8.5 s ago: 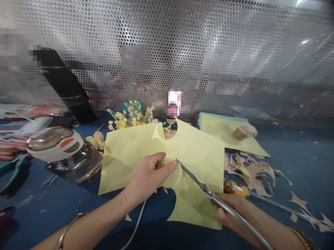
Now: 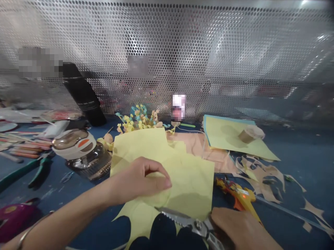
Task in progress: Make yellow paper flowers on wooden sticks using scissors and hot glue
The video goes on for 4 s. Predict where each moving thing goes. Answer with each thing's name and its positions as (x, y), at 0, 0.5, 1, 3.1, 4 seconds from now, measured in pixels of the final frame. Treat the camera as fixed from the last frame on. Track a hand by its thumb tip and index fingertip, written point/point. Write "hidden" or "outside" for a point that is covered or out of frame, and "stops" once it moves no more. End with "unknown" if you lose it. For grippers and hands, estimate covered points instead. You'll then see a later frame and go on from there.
silver metal scissors: (201, 228) (203, 219) (206, 210) (219, 194) hidden
yellow paper sheet with traced circles and cutouts: (177, 194) (176, 202) stops
small yellow paper circle: (156, 191) (169, 181) (169, 179) (180, 151) (188, 166)
left hand: (173, 180)/(170, 185) (174, 166)/(175, 167) (174, 165)/(170, 165) (180, 144)/(175, 137) (192, 158)/(186, 147)

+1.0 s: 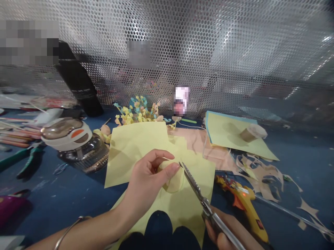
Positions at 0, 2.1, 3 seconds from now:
silver metal scissors: (207, 208) (223, 193) hidden
small yellow paper circle: (172, 176) (185, 146) (192, 163)
left hand: (178, 162)/(172, 161) (186, 139)/(180, 132) (198, 155)/(190, 143)
right hand: (213, 229)/(205, 238) (229, 224)/(220, 223) unknown

